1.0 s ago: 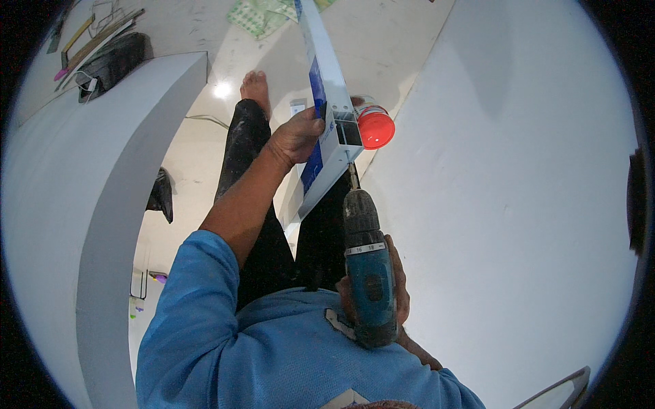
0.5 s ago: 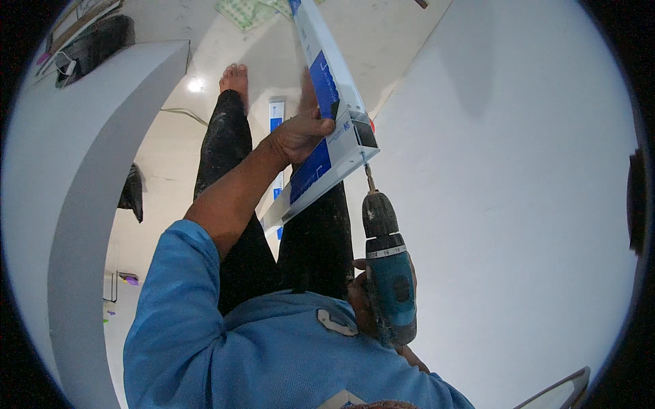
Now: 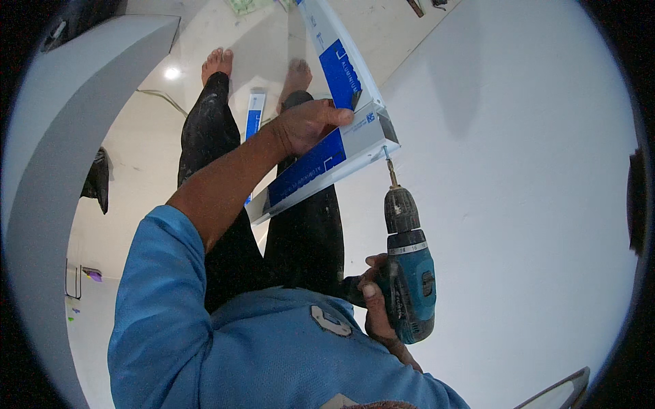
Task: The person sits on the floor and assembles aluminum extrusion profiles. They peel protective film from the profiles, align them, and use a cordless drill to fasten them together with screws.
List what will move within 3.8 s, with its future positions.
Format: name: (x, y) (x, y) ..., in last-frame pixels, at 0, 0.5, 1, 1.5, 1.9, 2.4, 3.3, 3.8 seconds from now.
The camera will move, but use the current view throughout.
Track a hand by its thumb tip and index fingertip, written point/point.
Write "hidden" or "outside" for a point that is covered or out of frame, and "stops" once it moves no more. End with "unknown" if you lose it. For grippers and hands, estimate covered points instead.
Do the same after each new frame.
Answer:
teal cordless drill: (408, 262) (408, 259) (396, 262) (406, 260) (411, 259) (403, 264) (385, 265) (381, 271)
L-shaped aluminum frame with blue film: (360, 112) (359, 111) (351, 111) (355, 110) (357, 104) (351, 111) (349, 108) (345, 111)
left hand: (349, 113)/(360, 118) (344, 113)/(361, 114) (333, 111)/(353, 106) (339, 111)/(357, 114) (340, 107)/(356, 113) (336, 116)/(350, 115) (359, 76)/(342, 81) (364, 89)/(344, 83)
right hand: (358, 283)/(371, 260) (360, 284)/(380, 255) (348, 288)/(383, 249) (358, 281)/(374, 258) (356, 283)/(388, 252) (353, 284)/(368, 264) (342, 286)/(377, 242) (337, 294)/(380, 247)

